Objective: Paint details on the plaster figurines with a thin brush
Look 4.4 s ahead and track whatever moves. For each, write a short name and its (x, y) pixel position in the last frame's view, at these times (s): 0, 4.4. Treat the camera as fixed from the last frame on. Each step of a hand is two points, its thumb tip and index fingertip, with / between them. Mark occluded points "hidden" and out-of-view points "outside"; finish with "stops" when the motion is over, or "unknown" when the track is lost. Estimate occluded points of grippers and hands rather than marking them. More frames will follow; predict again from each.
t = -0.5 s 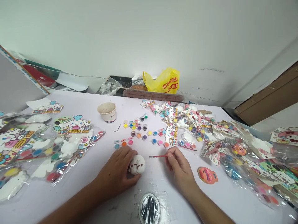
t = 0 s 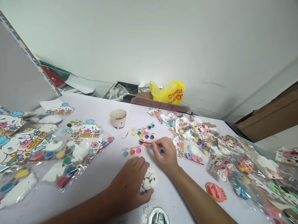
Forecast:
thin red paintbrush: (149, 143) (169, 172)
right hand: (155, 143)/(156, 149) (174, 166)/(178, 174)

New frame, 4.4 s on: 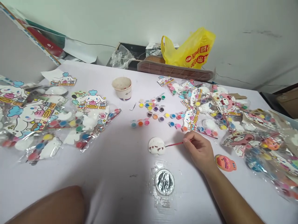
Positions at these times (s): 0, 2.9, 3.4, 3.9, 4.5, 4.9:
right hand: (183, 139)/(187, 146) (182, 140)/(187, 147) (183, 140)/(189, 147) (182, 139)/(187, 147) (186, 141)/(189, 149) (193, 139)/(190, 146)

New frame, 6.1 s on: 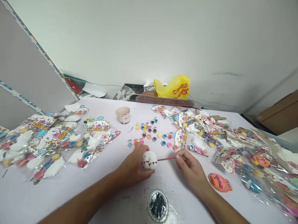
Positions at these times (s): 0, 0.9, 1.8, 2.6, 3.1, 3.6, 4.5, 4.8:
thin red paintbrush: (169, 159) (168, 161) (175, 152) (170, 162) (166, 165) stops
right hand: (176, 155)/(177, 163) (174, 157)/(176, 166) (178, 150)/(178, 155) (172, 160)/(173, 170) (168, 163)/(169, 172) stops

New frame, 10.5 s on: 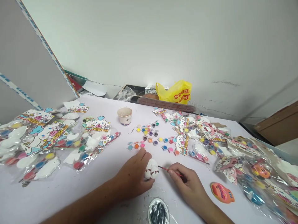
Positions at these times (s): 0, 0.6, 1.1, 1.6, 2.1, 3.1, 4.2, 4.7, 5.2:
thin red paintbrush: (169, 171) (174, 169) (167, 148) (126, 109) (126, 112) (131, 111) (138, 108) (182, 149) (182, 151)
left hand: (148, 179)/(150, 168) (149, 182)/(151, 168) (151, 184)/(152, 168) (155, 187)/(151, 169) (157, 185)/(151, 168) (155, 185)/(150, 170) (154, 185)/(150, 170) (151, 183)/(152, 166) (149, 179)/(154, 163)
right hand: (169, 170)/(170, 179) (177, 164)/(184, 180) (172, 148)/(176, 159) (130, 107)/(131, 109) (127, 114)/(126, 115) (136, 104)/(141, 108) (142, 108)/(148, 112) (187, 147)/(189, 162) (188, 151)/(186, 165)

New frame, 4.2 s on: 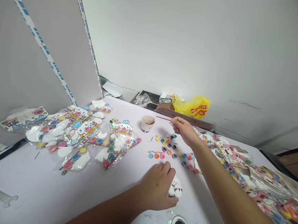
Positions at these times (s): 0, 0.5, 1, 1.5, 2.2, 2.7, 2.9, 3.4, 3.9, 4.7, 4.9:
round white plaster figurine with brown marks: (175, 188) (174, 186) (173, 183) (173, 184) (172, 187) (172, 186) (171, 186) (172, 186) (170, 187) stops
thin red paintbrush: (166, 119) (207, 169) (206, 170) (203, 172) (202, 170) (208, 166) (207, 165) (210, 167) (200, 158) stops
left hand: (175, 200)/(172, 183) (172, 197)/(173, 180) (170, 193)/(175, 177) (169, 195)/(174, 177) (168, 198)/(173, 179) (169, 197)/(175, 179) (169, 199)/(174, 181) (168, 198)/(174, 179) (164, 197)/(173, 180) stops
right hand: (171, 120)/(175, 124) (214, 168)/(214, 184) (215, 173)/(210, 187) (209, 173)/(207, 187) (209, 175)/(204, 179) (215, 172)/(215, 179) (215, 171)/(214, 175) (219, 170)/(216, 175) (206, 160)/(206, 167) stops

